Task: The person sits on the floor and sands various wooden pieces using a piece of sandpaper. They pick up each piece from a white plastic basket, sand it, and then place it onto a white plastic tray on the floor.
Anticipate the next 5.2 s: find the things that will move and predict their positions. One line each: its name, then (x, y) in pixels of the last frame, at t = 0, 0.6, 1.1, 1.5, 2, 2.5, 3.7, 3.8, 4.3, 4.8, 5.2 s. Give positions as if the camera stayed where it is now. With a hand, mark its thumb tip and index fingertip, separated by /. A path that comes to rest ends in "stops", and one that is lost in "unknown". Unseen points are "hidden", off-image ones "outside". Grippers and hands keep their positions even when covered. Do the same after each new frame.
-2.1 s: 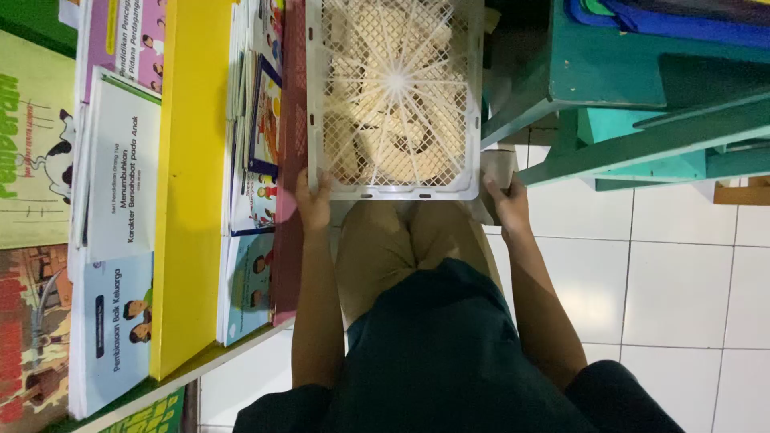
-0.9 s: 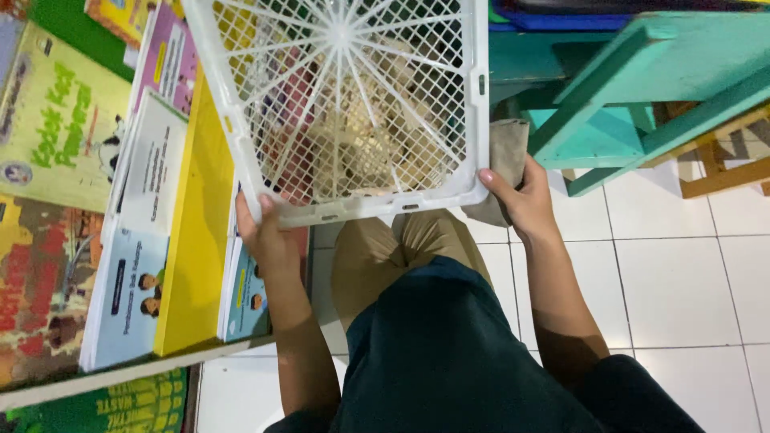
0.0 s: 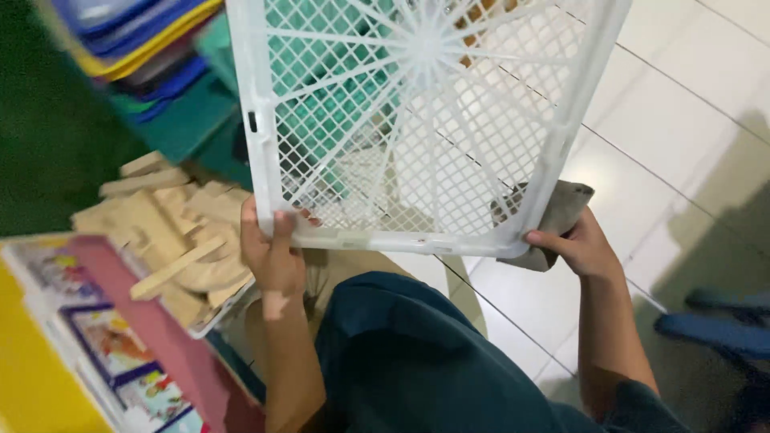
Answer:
white plastic mesh tray: (421, 75) (550, 189) (521, 201) (524, 199) (540, 168) stops
gray piece of sandpaper: (556, 216) (578, 310) (547, 300) (542, 296) (570, 276) (520, 212) (380, 231) (386, 224) (368, 214) (358, 223) (354, 223)
left hand: (280, 211)/(269, 193) (449, 223)/(438, 210) (446, 243)/(429, 222) (447, 256)/(433, 238) (448, 240)/(449, 245) (397, 229)/(398, 225) (300, 252)/(305, 248) (302, 236)/(307, 233) (251, 237)/(256, 233) (180, 311)/(193, 305) (179, 297)/(179, 293)
right hand: (522, 234)/(528, 204) (561, 315)/(567, 298) (537, 289)/(538, 281) (528, 282)/(539, 280) (562, 274)/(564, 267) (527, 210)/(527, 194) (379, 224)/(385, 224) (381, 222)/(388, 219) (372, 201)/(378, 212) (355, 206)/(359, 211) (352, 222)/(359, 218)

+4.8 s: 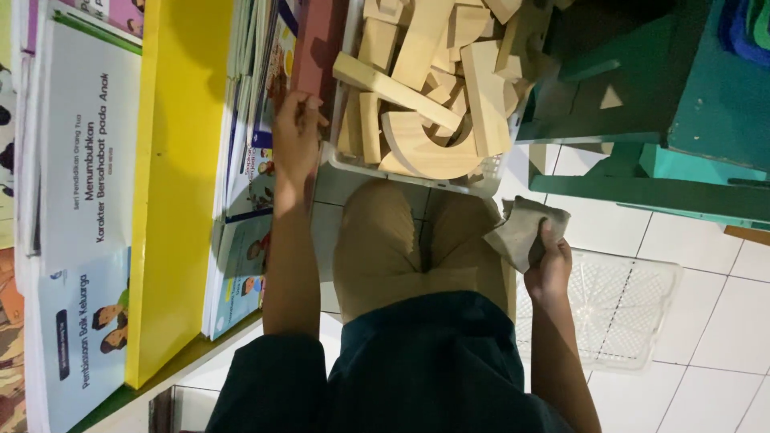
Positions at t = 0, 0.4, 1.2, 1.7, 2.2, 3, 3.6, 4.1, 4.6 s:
gray piece of sandpaper: (526, 231) (525, 228) (422, 102) (430, 101) (459, 126) (406, 223) (397, 177) (320, 222) (298, 224)
long wooden wedge: (395, 91) (395, 91) (395, 91) (390, 77) (412, 77) (329, 151) (355, 151) (297, 192) (308, 191)
left hand: (309, 97)/(319, 103) (331, 87)/(333, 81) (333, 190)/(336, 191) (350, 199)/(352, 198) (395, 183)/(396, 174) (358, 208)/(342, 185) (345, 256)/(331, 237) (291, 249)/(286, 240) (295, 240)/(296, 235)
right hand: (548, 222)/(540, 226) (533, 233)/(528, 227) (431, 136)/(434, 96) (436, 131)/(445, 102) (452, 158)/(470, 130) (415, 243)/(404, 247) (421, 179)/(408, 167) (346, 240)/(318, 218) (326, 242)/(304, 222)

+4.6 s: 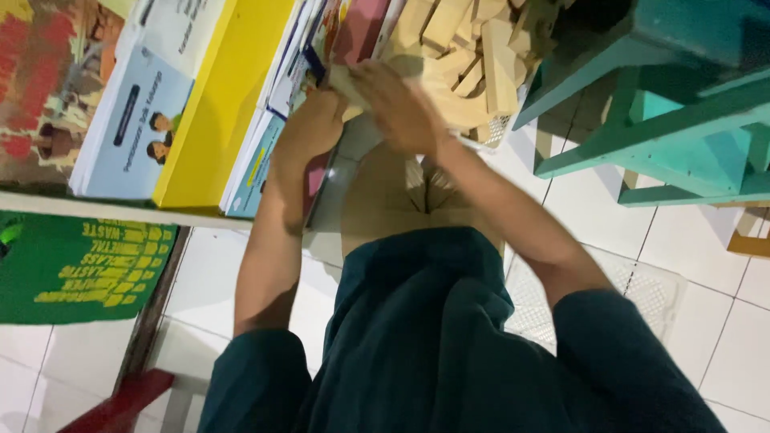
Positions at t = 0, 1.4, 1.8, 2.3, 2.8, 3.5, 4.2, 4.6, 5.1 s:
gray piece of sandpaper: (349, 84) (426, 103) (477, 90) (487, 70) (453, 86) (504, 66) (455, 73) (458, 80) (464, 100)
long wooden wedge: (349, 108) (443, 94) (448, 88) (462, 98) (479, 83) (451, 98) (437, 118) (442, 123) (451, 139)
left hand: (341, 109)/(340, 115) (407, 128)/(403, 121) (420, 131)/(404, 108) (437, 135)/(421, 126) (434, 127)/(426, 124) (430, 150)/(408, 137) (429, 151)/(410, 140) (435, 154)/(413, 142) (437, 167)/(420, 149)
right hand: (367, 111)/(355, 81) (466, 90)/(448, 84) (459, 80)/(459, 88) (486, 73)/(491, 73) (469, 100)/(480, 85) (507, 72)/(511, 69) (459, 113)/(461, 75) (470, 114)/(469, 77) (480, 136)/(483, 102)

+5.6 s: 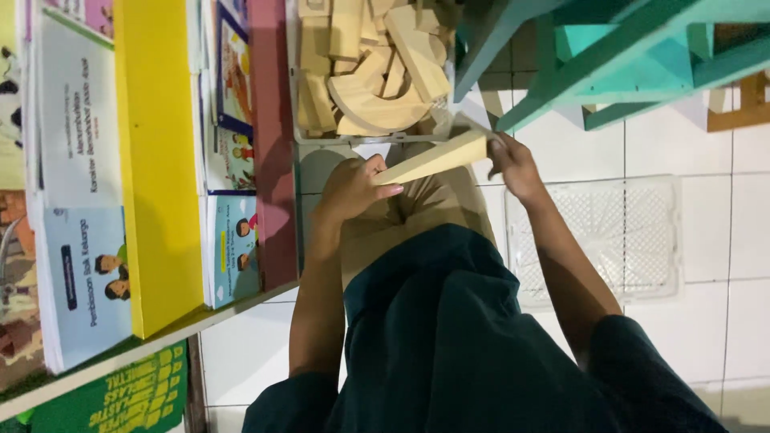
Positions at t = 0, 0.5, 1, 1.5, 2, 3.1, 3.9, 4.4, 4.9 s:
gray piece of sandpaper: (475, 130) (547, 202) (572, 302) (545, 304) (550, 296) (507, 139) (398, 115) (396, 93) (348, 106)
long wooden wedge: (436, 159) (509, 199) (557, 266) (531, 274) (523, 260) (549, 240) stops
curved wooden arch block: (380, 112) (380, 112) (380, 112) (380, 112) (380, 112) (380, 112) (372, 118) (357, 118) (321, 116)
left hand: (401, 192)/(380, 182) (465, 200)/(457, 191) (533, 221)/(530, 211) (519, 261)/(517, 231) (518, 262)/(520, 235) (392, 141)/(395, 133) (384, 134)/(373, 129) (346, 123)/(333, 123) (312, 124)/(294, 120)
right hand: (494, 145)/(482, 136) (558, 206)/(559, 194) (583, 295)/(577, 293) (555, 297)/(548, 301) (557, 286)/(558, 302) (523, 151)/(518, 136) (400, 142)/(393, 115) (399, 124)/(393, 95) (361, 143)/(349, 108)

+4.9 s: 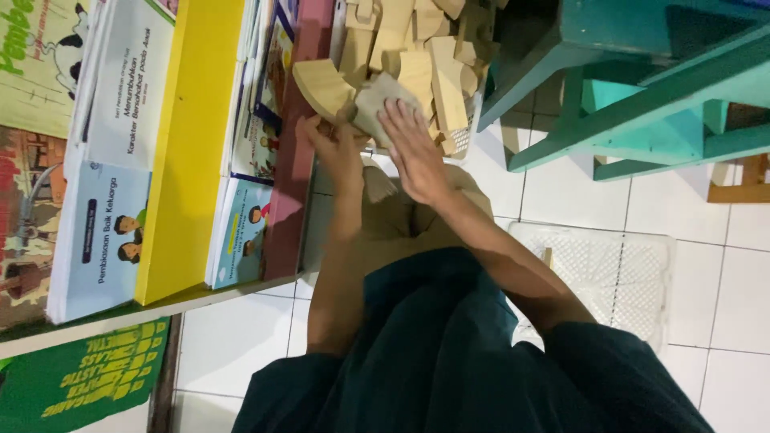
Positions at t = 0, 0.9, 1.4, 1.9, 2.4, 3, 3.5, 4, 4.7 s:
gray piece of sandpaper: (383, 106) (435, 120) (462, 62) (435, 88) (432, 96) (381, 119) (408, 13) (407, 95) (462, 52)
curved wooden arch block: (355, 111) (391, 114) (382, 110) (380, 110) (400, 102) (367, 124) (397, 121) (380, 120) (375, 132)
left hand: (343, 118)/(325, 112) (365, 131)/(346, 123) (331, 113)/(327, 107) (329, 99)/(336, 86) (422, 152)/(381, 95) (347, 147)/(354, 110) (326, 145)/(348, 108) (336, 150)/(348, 119) (326, 136)/(317, 120)
right hand: (389, 144)/(382, 108) (446, 104)/(442, 101) (454, 102)/(480, 69) (415, 142)/(429, 119) (414, 133)/(425, 110) (405, 151)/(388, 112) (424, 43)/(413, 7) (413, 142)/(428, 96) (449, 83)/(454, 61)

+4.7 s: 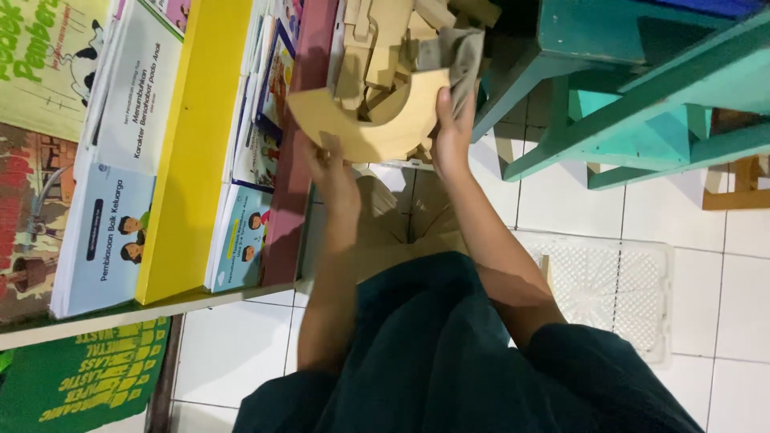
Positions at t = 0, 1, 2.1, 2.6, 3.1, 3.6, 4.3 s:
gray piece of sandpaper: (457, 63) (408, 84) (417, 112) (388, 127) (433, 142) (516, 193) (638, 318)
curved wooden arch block: (375, 140) (373, 99) (353, 140) (349, 137) (377, 153) (449, 193) (596, 283)
left hand: (329, 142)/(320, 128) (361, 124)/(343, 98) (322, 117)/(305, 96) (319, 109)/(297, 96) (325, 122)/(323, 120) (398, 165)/(393, 143) (578, 216)/(562, 224)
right hand: (446, 90)/(450, 71) (437, 90)/(428, 75) (438, 127)/(431, 114) (408, 142)/(389, 129) (448, 130)/(447, 125) (514, 183)/(515, 175) (655, 312)/(642, 311)

